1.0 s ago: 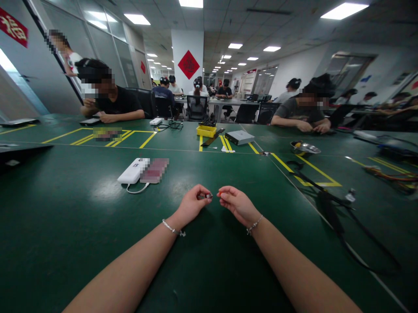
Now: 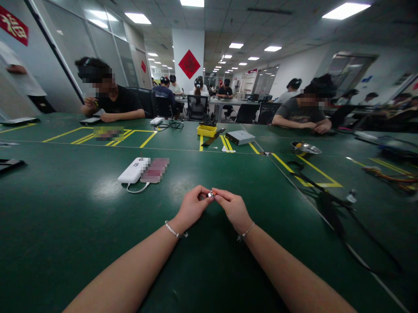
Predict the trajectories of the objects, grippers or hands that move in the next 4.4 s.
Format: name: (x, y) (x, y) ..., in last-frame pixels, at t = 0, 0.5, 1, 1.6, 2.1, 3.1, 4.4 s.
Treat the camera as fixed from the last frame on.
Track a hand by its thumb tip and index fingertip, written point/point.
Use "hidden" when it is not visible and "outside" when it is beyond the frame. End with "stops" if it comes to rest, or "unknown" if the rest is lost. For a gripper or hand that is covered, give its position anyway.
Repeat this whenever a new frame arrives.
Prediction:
small orange cap: (214, 193) (212, 191) hidden hidden hidden hidden (293, 197)
left hand: (213, 197)/(211, 195) (211, 196)/(209, 195) (213, 199)/(211, 197) (208, 203)/(209, 197) (208, 203)/(209, 197) (210, 206)/(212, 198) (209, 194)/(211, 192)
right hand: (216, 197)/(212, 189) (214, 199)/(211, 188) (213, 196)/(210, 193) (290, 193)/(288, 195) unknown

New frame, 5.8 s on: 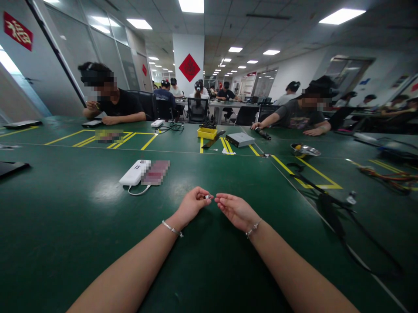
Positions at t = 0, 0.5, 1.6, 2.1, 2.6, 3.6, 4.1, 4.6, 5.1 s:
small black and silver connector: (208, 197) (210, 195) (213, 199) (214, 201) (214, 201) (212, 199) (211, 200) (211, 196) (219, 198)
left hand: (212, 200)/(208, 195) (211, 200)/(210, 194) (214, 203)/(214, 198) (216, 204)/(215, 200) (216, 204)/(215, 201) (213, 203)/(214, 199) (213, 204)/(212, 200) (212, 200)/(212, 197) (214, 203)/(218, 197)
right hand: (220, 201)/(219, 196) (220, 197)/(218, 196) (218, 195)/(218, 204) (219, 192)/(218, 203) (219, 193)/(216, 203) (220, 201)/(219, 208) (217, 206)/(216, 205) (216, 205)/(211, 190) (223, 200)/(220, 197)

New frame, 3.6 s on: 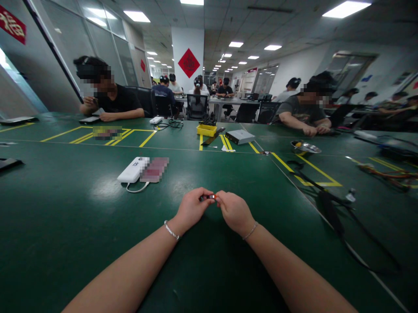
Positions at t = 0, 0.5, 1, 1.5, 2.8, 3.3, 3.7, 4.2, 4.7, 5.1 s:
small black and silver connector: (211, 197) (210, 198) (210, 194) (218, 196) (292, 198) (292, 198) (270, 198) (241, 197) (209, 197) (209, 196)
small orange cap: (215, 197) (213, 197) (213, 194) (221, 196) (295, 198) (295, 198) (295, 198) (295, 198) (295, 198) (276, 198)
right hand: (219, 198)/(218, 205) (216, 203)/(215, 203) (215, 202)/(210, 187) (222, 197)/(219, 195) (248, 189)/(247, 180) (247, 192)/(243, 184) (289, 198)/(285, 193) (288, 188)/(285, 184) (212, 202)/(206, 193) (283, 190)/(287, 185)

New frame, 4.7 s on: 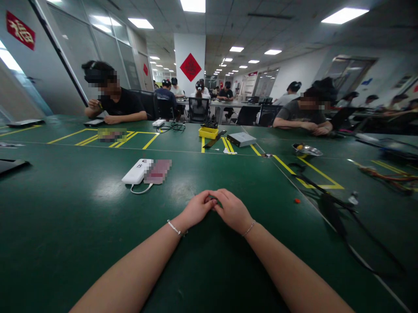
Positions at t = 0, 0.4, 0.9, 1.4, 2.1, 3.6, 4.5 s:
small orange cap: (297, 201) (279, 201) (253, 201) (223, 201) (223, 200) (220, 197) (218, 196)
left hand: (217, 201)/(218, 198) (213, 196)/(215, 194) (216, 201)/(216, 194) (218, 205)/(216, 198) (211, 191)/(215, 203) (218, 201)/(215, 197) (215, 199)/(212, 197)
right hand: (216, 204)/(209, 194) (286, 192)/(289, 187) (259, 192)/(257, 190) (224, 207)/(221, 199) (225, 196)/(221, 197) (220, 199)/(220, 194) (219, 198)/(215, 191)

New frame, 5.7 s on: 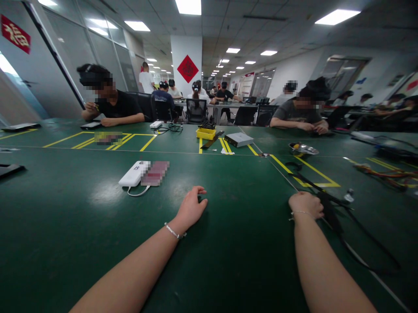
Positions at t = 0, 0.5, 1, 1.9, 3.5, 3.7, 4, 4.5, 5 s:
small black and silver connector: hidden (294, 199) hidden hidden hidden (203, 196) (204, 192) stops
small orange cap: hidden (296, 197) hidden hidden hidden hidden (265, 199) hidden hidden
left hand: (206, 200)/(205, 190) (211, 205)/(211, 190) (212, 211)/(214, 199) (212, 211)/(215, 201) (201, 191)/(205, 190) (205, 199)/(206, 190) (206, 195)/(207, 187) (207, 196)/(208, 187) (209, 197)/(210, 190)
right hand: (299, 193)/(299, 193) (215, 208)/(210, 195) (277, 191)/(272, 183) (286, 194)/(286, 192) (282, 190)/(292, 188) (287, 196)/(288, 195) (267, 186)/(264, 188) (219, 204)/(222, 198) (224, 194)/(230, 205)

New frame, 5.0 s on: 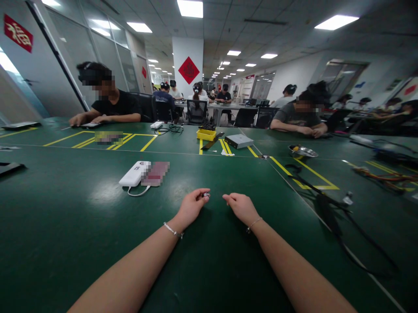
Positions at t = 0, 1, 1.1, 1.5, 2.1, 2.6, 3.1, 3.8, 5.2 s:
small orange cap: hidden (224, 196) (223, 196) (220, 198) (216, 196) (214, 195) (212, 193) (214, 195) hidden
left hand: (209, 198)/(210, 190) (212, 200)/(213, 194) (212, 200)/(213, 194) (211, 202)/(212, 196) (212, 201)/(211, 198) (212, 201)/(211, 198) (209, 198)/(207, 196) (211, 200)/(209, 197) (209, 210)/(212, 202)
right hand: (224, 195)/(230, 206) (226, 191)/(222, 196) (225, 191)/(222, 196) (223, 195)/(220, 194) (219, 193)/(217, 195) (218, 193)/(216, 195) (220, 193)/(211, 192) (218, 195)/(212, 194) (292, 191)/(290, 191)

